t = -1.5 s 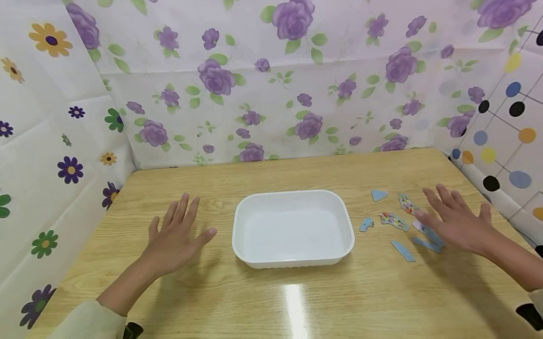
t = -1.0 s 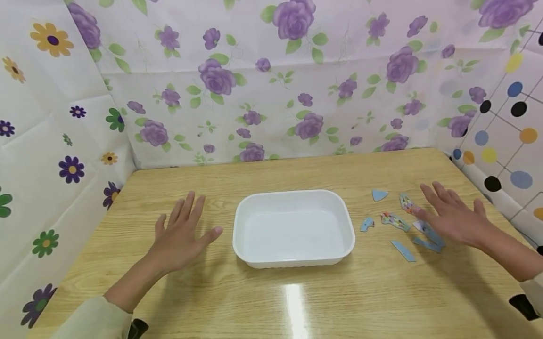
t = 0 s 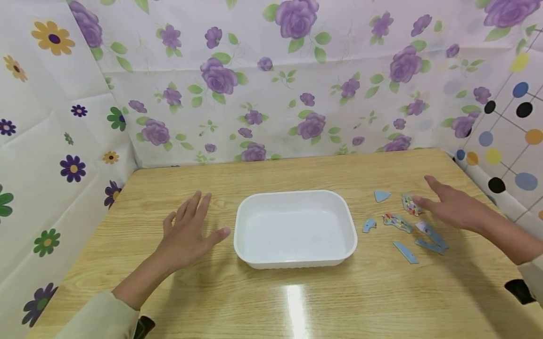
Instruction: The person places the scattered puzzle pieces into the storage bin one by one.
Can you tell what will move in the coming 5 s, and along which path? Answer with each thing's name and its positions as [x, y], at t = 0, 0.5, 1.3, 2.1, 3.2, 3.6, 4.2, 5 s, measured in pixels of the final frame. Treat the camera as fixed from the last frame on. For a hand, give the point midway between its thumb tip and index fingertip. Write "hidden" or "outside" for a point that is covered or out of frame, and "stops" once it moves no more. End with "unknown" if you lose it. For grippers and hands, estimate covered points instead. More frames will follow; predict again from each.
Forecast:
multicolored puzzle piece: [411, 204] [411, 204] [411, 204] [411, 204] [412, 205] [413, 202] [415, 194] [399, 185]
left hand: [218, 208] [223, 212] [231, 222] [239, 232] stops
right hand: [413, 185] [413, 186] [412, 193] [404, 197] [403, 203] [406, 199] [408, 191] [393, 183]

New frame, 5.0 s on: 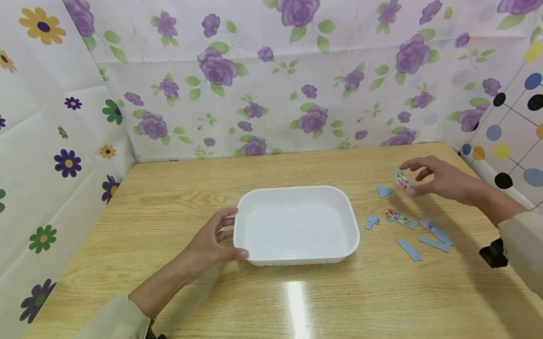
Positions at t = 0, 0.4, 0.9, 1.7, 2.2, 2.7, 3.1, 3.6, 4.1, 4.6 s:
multicolored puzzle piece: [404, 182] [388, 178] [362, 173] [327, 168] [301, 175] [276, 199] [266, 209] [260, 216] [261, 224] [263, 224]
right hand: [397, 179] [382, 175] [356, 170] [321, 166] [296, 174] [274, 197] [263, 207] [255, 212] [256, 213] [266, 205]

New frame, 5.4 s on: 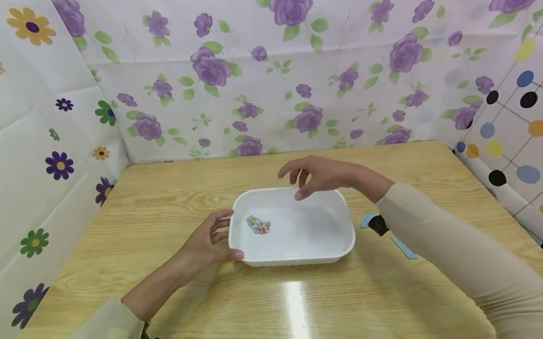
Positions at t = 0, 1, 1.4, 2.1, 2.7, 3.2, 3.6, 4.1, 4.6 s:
triangular blue puzzle piece with black back: [379, 190] [379, 190] [379, 190] [379, 190] [380, 190] [381, 189] [382, 187] [381, 177] [377, 168]
right hand: [284, 187] [346, 158] [364, 168] [372, 183] [370, 188] [372, 188] [372, 186] [373, 177] [369, 167]

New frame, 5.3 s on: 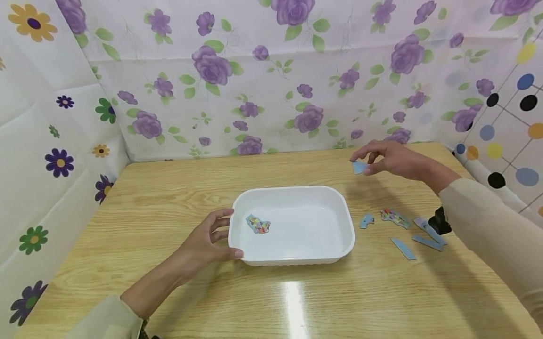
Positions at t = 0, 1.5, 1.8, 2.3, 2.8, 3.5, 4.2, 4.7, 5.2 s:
triangular blue puzzle piece with black back: [360, 168] [301, 198] [292, 203] [281, 213] stops
right hand: [352, 166] [295, 196] [286, 202] [276, 213] [278, 208] [288, 199] [308, 189] [327, 185] [355, 181]

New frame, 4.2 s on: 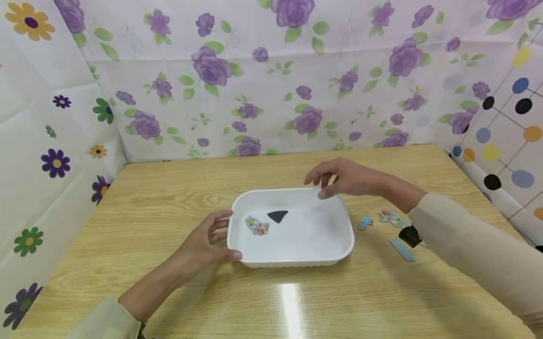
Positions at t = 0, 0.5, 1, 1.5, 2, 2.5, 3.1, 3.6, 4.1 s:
right hand: [307, 190] [326, 186] [355, 182] [379, 190] [397, 204] [411, 213] [415, 220] [415, 224] [419, 226]

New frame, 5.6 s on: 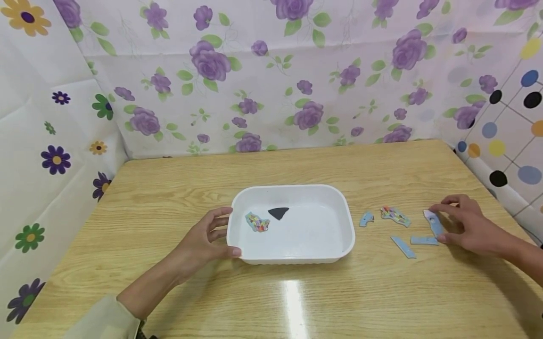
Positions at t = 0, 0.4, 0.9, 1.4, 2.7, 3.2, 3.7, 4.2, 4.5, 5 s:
long blue puzzle piece with pale pink tip: [434, 224] [435, 214] [430, 211] [424, 193] [370, 173] [345, 179] [326, 188] [309, 204] [299, 209] [300, 220]
right hand: [426, 223] [426, 212] [423, 208] [416, 190] [363, 172] [338, 178] [320, 187] [302, 202] [294, 208] [297, 202]

